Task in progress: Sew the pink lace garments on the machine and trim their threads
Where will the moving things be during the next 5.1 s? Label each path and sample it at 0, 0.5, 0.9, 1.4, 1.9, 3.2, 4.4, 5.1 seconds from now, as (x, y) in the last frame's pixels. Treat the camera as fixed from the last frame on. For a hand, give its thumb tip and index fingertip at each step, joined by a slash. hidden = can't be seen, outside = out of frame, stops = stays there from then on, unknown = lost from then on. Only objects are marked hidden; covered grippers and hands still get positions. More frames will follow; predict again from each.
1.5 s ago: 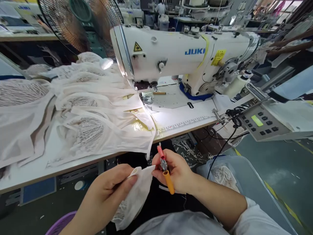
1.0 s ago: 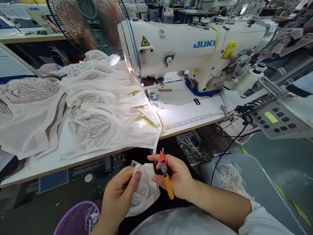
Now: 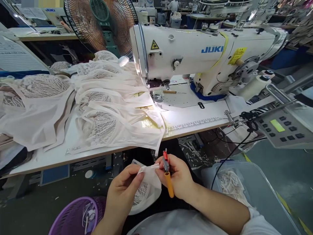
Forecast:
red and orange scissors: (167, 171) (171, 160) (181, 161) (189, 170) (189, 171) (174, 164) (172, 172) (170, 171)
pink lace garment piece: (146, 188) (148, 186) (147, 189) (142, 193) (142, 193) (151, 189) (143, 180) (141, 178)
left hand: (145, 173)/(144, 174) (150, 166)/(150, 165) (160, 167)/(159, 169) (160, 166)/(160, 174) (159, 165)/(156, 174) (155, 170)/(156, 171) (155, 176)/(154, 176) (157, 173)/(159, 176)
right hand: (152, 173)/(161, 170) (157, 169)/(163, 163) (175, 184)/(182, 166) (187, 195)/(198, 173) (182, 188)/(197, 173) (160, 174)/(167, 166) (160, 181)/(166, 173) (160, 175)/(167, 172)

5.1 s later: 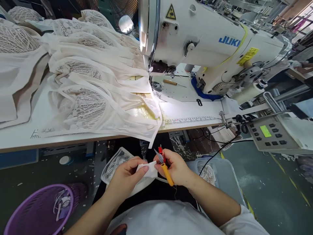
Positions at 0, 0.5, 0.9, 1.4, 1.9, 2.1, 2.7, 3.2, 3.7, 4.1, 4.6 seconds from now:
red and orange scissors: (163, 164) (142, 115) (134, 112) (140, 154) (153, 154) (159, 152) (166, 149) (165, 151) (156, 153) (142, 148) (136, 151)
pink lace garment piece: (131, 171) (124, 180) (116, 181) (106, 167) (123, 163) (135, 157) (141, 152) (143, 154) (140, 147) (133, 144) (127, 143)
pink lace garment with strap: (98, 111) (94, 112) (91, 108) (84, 101) stops
left hand: (149, 166)/(150, 169) (136, 162)/(138, 167) (134, 145)/(138, 150) (121, 120)/(123, 122) (130, 128)/(129, 122) (136, 123)/(138, 121) (129, 126)/(132, 122) (134, 140)/(136, 144) (132, 142)/(136, 144) (123, 142)/(131, 144) (118, 143)/(125, 143)
right hand: (152, 169)/(159, 165) (140, 122)/(143, 118) (131, 123)/(140, 117) (132, 159)/(139, 152) (138, 158)/(147, 155) (144, 153)/(153, 152) (156, 147)/(158, 150) (153, 151)/(157, 152) (159, 147)/(153, 145) (142, 143)/(140, 140) (137, 143)/(135, 141)

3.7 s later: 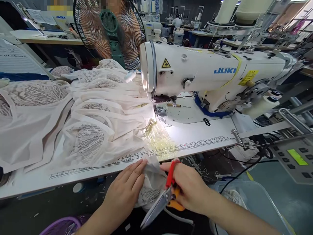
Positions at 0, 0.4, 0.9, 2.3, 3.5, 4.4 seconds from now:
red and orange scissors: (167, 193) (152, 185) (146, 189) (144, 188) (143, 185) (142, 182)
pink lace garment piece: (151, 184) (143, 180) (137, 179) (134, 180) (133, 178) (132, 182)
left hand: (141, 179)/(146, 179) (133, 180)/(141, 180) (128, 180)/(135, 178) (124, 178)/(131, 177) (123, 175)/(131, 175) (124, 171)/(130, 173)
right hand: (170, 184)/(164, 183) (152, 179)/(150, 173) (147, 180)/(145, 175) (145, 180)/(142, 174) (146, 175)/(143, 172) (146, 177)/(143, 175)

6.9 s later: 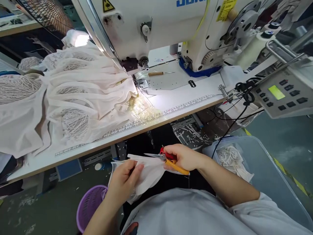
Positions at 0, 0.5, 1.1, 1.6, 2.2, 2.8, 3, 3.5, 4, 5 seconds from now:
red and orange scissors: (167, 160) (154, 158) (156, 151) (154, 155) (156, 159) (149, 170) (150, 165) (154, 161) (153, 162) (155, 154)
pink lace garment piece: (143, 176) (140, 175) (135, 169) (132, 170) (131, 176) (125, 168) (129, 170) (128, 172) (129, 172) (127, 165)
left hand: (144, 164)/(141, 175) (142, 163)/(145, 168) (128, 162)/(127, 160) (125, 165)/(124, 164) (127, 176)/(127, 175) (138, 179)/(144, 178) (141, 171)/(146, 177) (134, 174)/(139, 171) (134, 172)/(135, 168) (136, 168)/(136, 168)
right hand: (162, 170)/(164, 163) (149, 166)/(155, 161) (147, 157)/(153, 153) (140, 163)/(150, 159) (144, 169)/(154, 164) (146, 177)/(153, 172) (141, 176)/(153, 168) (139, 177)/(149, 166) (139, 172)/(148, 162) (142, 163)/(148, 159)

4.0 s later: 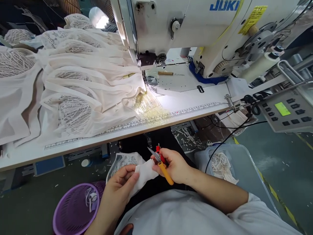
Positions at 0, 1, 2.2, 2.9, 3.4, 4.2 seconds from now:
red and orange scissors: (161, 164) (161, 154) (179, 167) (207, 140) (177, 142) (184, 74)
pink lace garment piece: (134, 172) (132, 164) (143, 181) (142, 185) (144, 172) (149, 156)
left hand: (141, 173)/(139, 169) (142, 169)/(140, 169) (156, 173)/(150, 169) (151, 154)/(148, 152) (144, 157)/(146, 155) (149, 142)/(149, 142)
right hand: (147, 173)/(154, 163) (149, 164)/(154, 160) (164, 176)/(170, 165) (188, 146)/(199, 141) (172, 157)/(185, 144) (182, 83)/(186, 82)

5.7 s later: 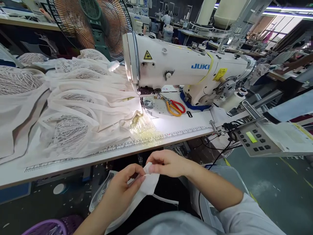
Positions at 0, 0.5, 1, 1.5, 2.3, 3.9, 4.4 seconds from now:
red and orange scissors: (172, 105) (172, 105) (169, 105) (173, 175) (173, 185) hidden (166, 163)
pink lace garment piece: (134, 193) (134, 190) (127, 192) (123, 192) (121, 198) (123, 196) (134, 196)
left hand: (144, 175)/(144, 180) (146, 173)/(144, 176) (153, 174)/(152, 181) (153, 177)/(150, 179) (151, 177)/(149, 182) (150, 177)/(150, 181) (151, 169)/(147, 174)
right hand: (146, 172)/(148, 170) (148, 179)/(154, 175) (173, 109)/(173, 107) (183, 198)/(186, 175) (180, 211)/(189, 183) unknown

